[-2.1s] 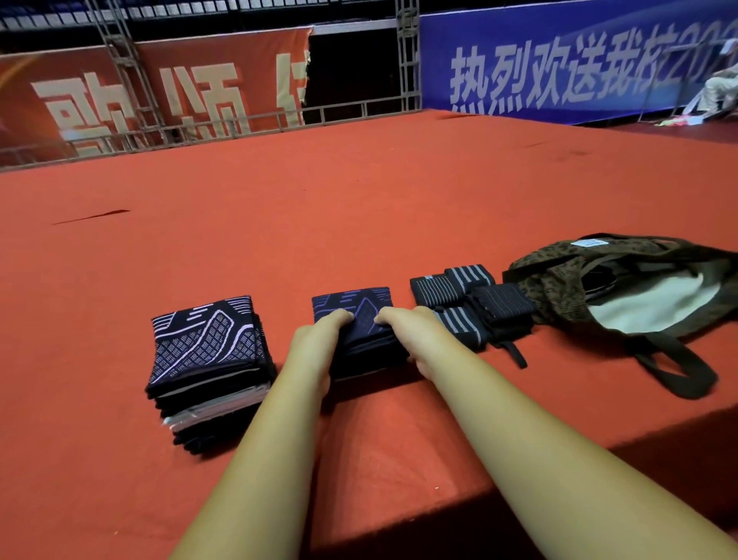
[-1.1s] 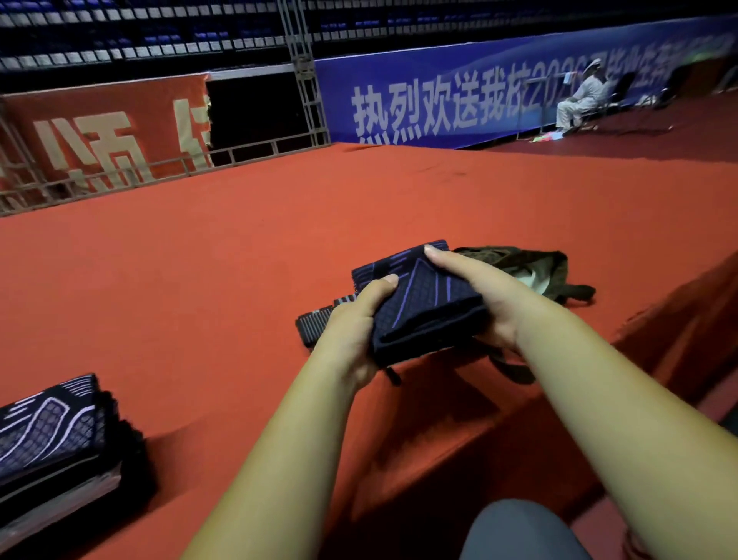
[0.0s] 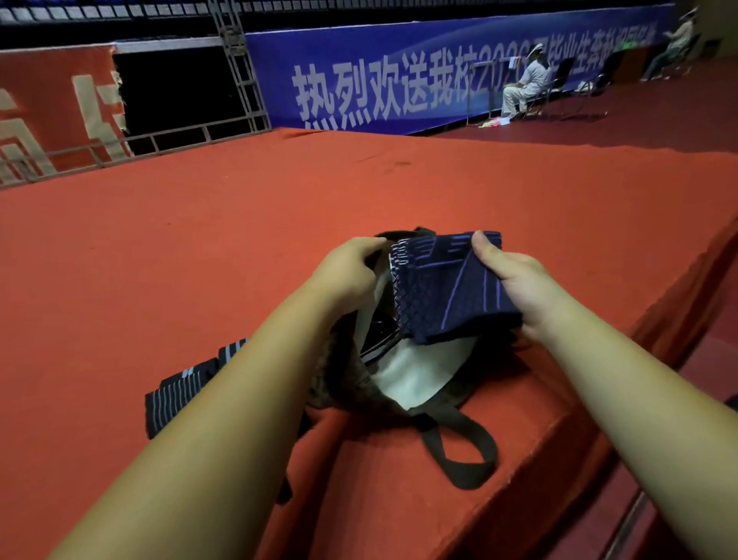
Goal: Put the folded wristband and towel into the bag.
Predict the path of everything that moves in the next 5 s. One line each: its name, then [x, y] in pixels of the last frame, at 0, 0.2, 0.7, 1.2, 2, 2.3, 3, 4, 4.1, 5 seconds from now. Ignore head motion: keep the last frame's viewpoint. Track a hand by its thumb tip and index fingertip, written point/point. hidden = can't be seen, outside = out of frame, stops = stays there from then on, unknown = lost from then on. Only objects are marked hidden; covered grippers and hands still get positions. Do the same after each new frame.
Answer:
folded navy sleeves with purple lines: [453, 286] [427, 290] [411, 295] [403, 291] [413, 296] [419, 297] [416, 295] [416, 295] hidden hidden
olive patterned tote bag: [398, 341] [396, 331] [407, 319] [413, 322] [419, 321] [411, 319] [414, 293] stops
left hand: [383, 268]/[396, 251] [351, 263]/[369, 229] [347, 247]/[370, 206] [350, 253]/[362, 210] [347, 309]/[387, 282] [313, 323]/[323, 305] [187, 416]/[202, 377] outside outside outside
right hand: [471, 240]/[453, 265] [426, 242]/[427, 258] [401, 249]/[425, 278] [384, 298]/[441, 268] [388, 308]/[417, 267] [406, 324]/[408, 294] [247, 384]/[226, 402] outside outside outside

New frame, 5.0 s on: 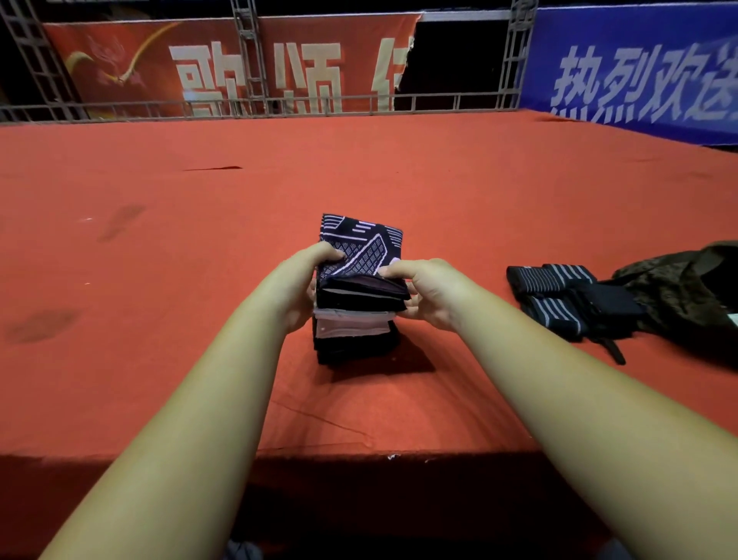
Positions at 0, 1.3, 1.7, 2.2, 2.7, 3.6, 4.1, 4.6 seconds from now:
folded black sleeves with lilac lattice pattern: [361, 263] outside outside outside [729, 246] [686, 230] [691, 236] [696, 242]
olive patterned tote bag: [686, 298] [686, 298] [668, 339] [651, 321] [668, 310] [708, 294] [717, 286] [735, 284]
left hand: [343, 258]/[350, 260] outside/[729, 265] [698, 276]/[704, 277] [688, 241]/outside [691, 220]/[726, 211] [670, 220]/[706, 192] [671, 223]/[711, 188] [671, 224]/[715, 191]
right hand: [378, 278]/[383, 270] outside outside outside [737, 220]/[712, 240] [666, 242]/[695, 221] [663, 251]/[652, 253] [667, 267]/[642, 256]

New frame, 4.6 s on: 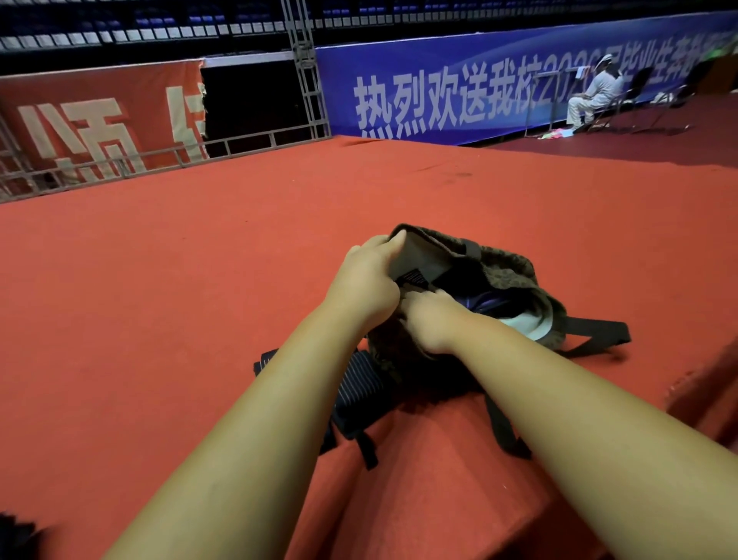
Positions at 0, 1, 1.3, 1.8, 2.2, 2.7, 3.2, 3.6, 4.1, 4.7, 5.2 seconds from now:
folded black sleeves with lilac lattice pattern: [413, 281] [427, 304] stops
folded stack of pink and dark cloths: outside outside outside outside outside outside [281, 412] [503, 324] [555, 283] [497, 263] [468, 267]
olive patterned tote bag: [461, 312] [425, 333] [425, 333] [425, 333] [425, 333] [425, 333] [425, 333] [425, 333] [446, 326] [454, 305] [455, 308]
left hand: [367, 281]/[399, 229] [176, 380]/[212, 342] outside outside outside outside [233, 413]/[261, 410] [421, 257]/[431, 304] [445, 275]/[457, 274] [440, 222]/[464, 218] [478, 222]/[479, 211]
right hand: [397, 317]/[378, 307] [281, 353]/[240, 369] [74, 460]/[38, 487] outside outside outside [290, 352]/[283, 378] [515, 283]/[499, 298] [575, 249]/[549, 269] [501, 234]/[494, 241] [461, 244]/[484, 260]

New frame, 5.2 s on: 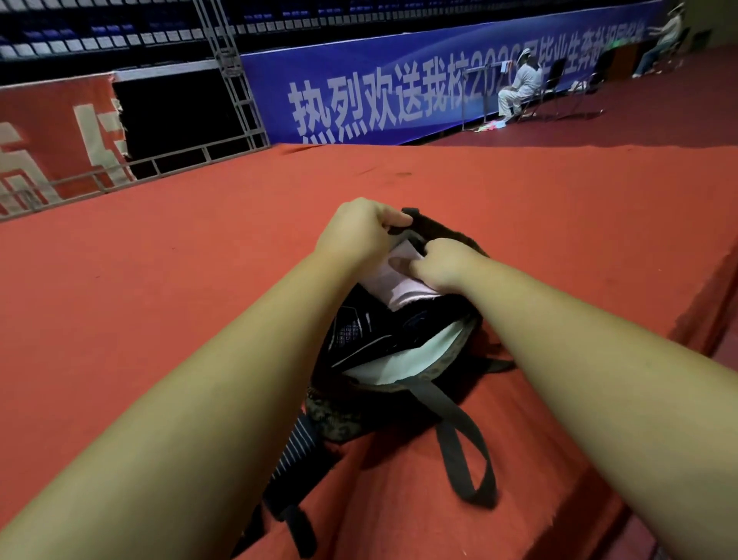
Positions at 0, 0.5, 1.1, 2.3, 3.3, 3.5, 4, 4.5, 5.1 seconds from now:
folded stack of pink and dark cloths: [404, 283] [395, 275] [391, 268] [411, 281] stops
black wrist wrap with thin stripes: [300, 456] [300, 456] [300, 456] [300, 456] [264, 453] [253, 450] [320, 337] [381, 265] [337, 298]
olive patterned tote bag: [392, 335] [401, 336] [398, 325] [399, 314] [399, 314] [399, 314] [399, 314] [378, 345] [390, 320]
left hand: [405, 233]/[406, 220] [382, 247]/[383, 218] [360, 244]/[379, 220] [136, 549]/outside [186, 537]/[148, 530] [187, 523]/[163, 501] [286, 343]/[291, 344] [297, 309]/[302, 322] [280, 296]/[306, 256]
right hand: [392, 259]/[422, 272] [403, 288]/[389, 280] [391, 294]/[383, 292] [256, 464]/[260, 453] [252, 501]/[282, 456] [249, 501]/[273, 457] [332, 366]/[337, 348] [398, 281]/[390, 269] [360, 312]/[372, 292]

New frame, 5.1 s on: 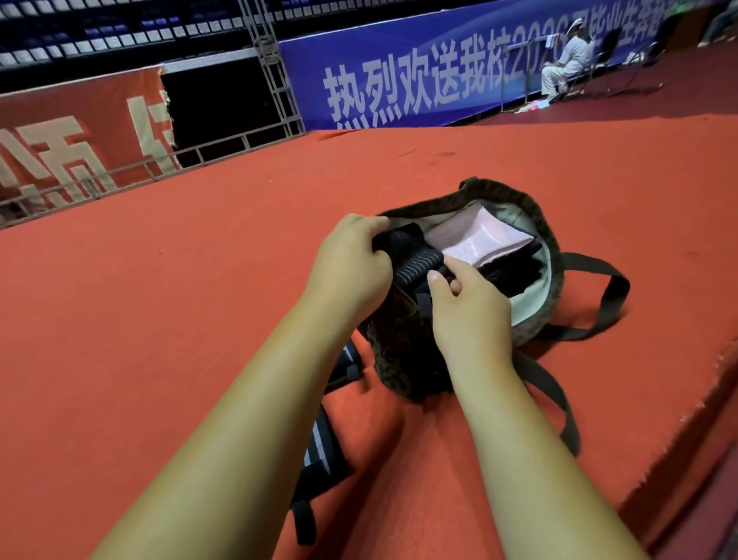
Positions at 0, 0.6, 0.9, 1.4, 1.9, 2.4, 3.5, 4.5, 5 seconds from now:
black wrist wrap with thin stripes: [412, 259] [401, 261] [403, 263] [412, 284] [412, 284] [412, 284] [412, 284] hidden hidden
black wrist wrap with thin stripes: [274, 396] [274, 396] [274, 396] [274, 396] [274, 396] [274, 389] [246, 367] [506, 227] [469, 208]
olive patterned tote bag: [461, 283] [463, 282] [466, 279] [461, 285] [461, 285] [461, 285] [461, 285] [459, 305] [459, 299]
left hand: [364, 252]/[385, 215] [355, 254]/[374, 216] [351, 256]/[373, 222] [300, 312]/[316, 288] [266, 391]/[247, 407] [279, 384]/[254, 385] [258, 369]/[257, 357] [442, 203]/[434, 232] [422, 213]/[430, 206]
right hand: [438, 271]/[447, 253] [407, 298]/[374, 282] [394, 297]/[382, 305] [387, 305]/[360, 316] [310, 417]/[330, 444] [298, 458]/[313, 450] [275, 352]/[298, 339] [526, 207]/[512, 217] [486, 185]/[481, 198]

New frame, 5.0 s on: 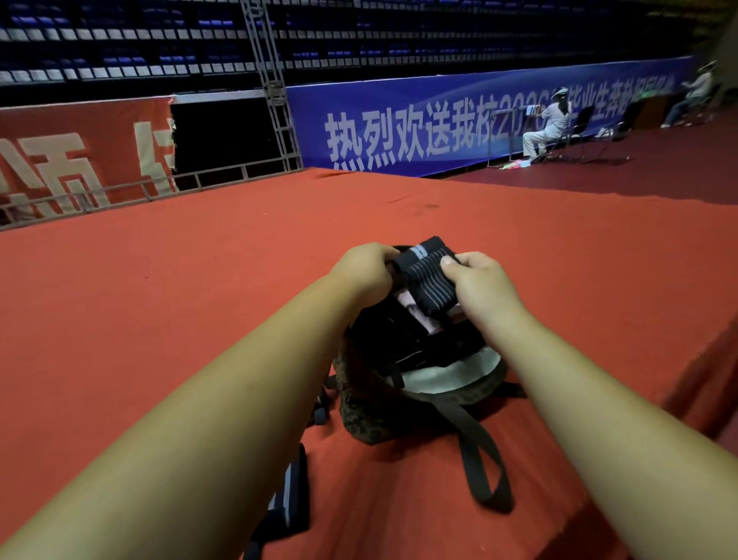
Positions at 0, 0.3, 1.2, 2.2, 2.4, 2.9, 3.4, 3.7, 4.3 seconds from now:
black wrist wrap with thin stripes: [429, 275] [431, 288] stops
black wrist wrap with wide grey stripes: [286, 496] [286, 496] [286, 496] [365, 340] [412, 297] [372, 285] [363, 321] [355, 320] [357, 323]
black wrist wrap with wide grey stripes: [319, 408] [319, 408] [319, 408] [319, 408] [319, 408] [319, 408] [319, 408] [319, 408] [296, 399]
olive patterned tote bag: [417, 352] [418, 346] [406, 358] [406, 358] [395, 373] [406, 355] [402, 352] [402, 355] [403, 345]
left hand: [390, 274]/[398, 267] [380, 272]/[391, 248] [270, 393]/[275, 381] [292, 341]/[303, 346] [340, 321]/[354, 325] [321, 305]/[344, 301] [322, 303]/[332, 275] [325, 315]/[336, 289] [252, 420]/[261, 402]
right hand: [444, 258]/[440, 267] [445, 273]/[450, 286] [357, 349]/[353, 347] [365, 352]/[370, 352] [418, 299]/[414, 309] [383, 281]/[382, 281] [375, 313]/[374, 315] [361, 305]/[365, 297] [301, 395]/[286, 399]

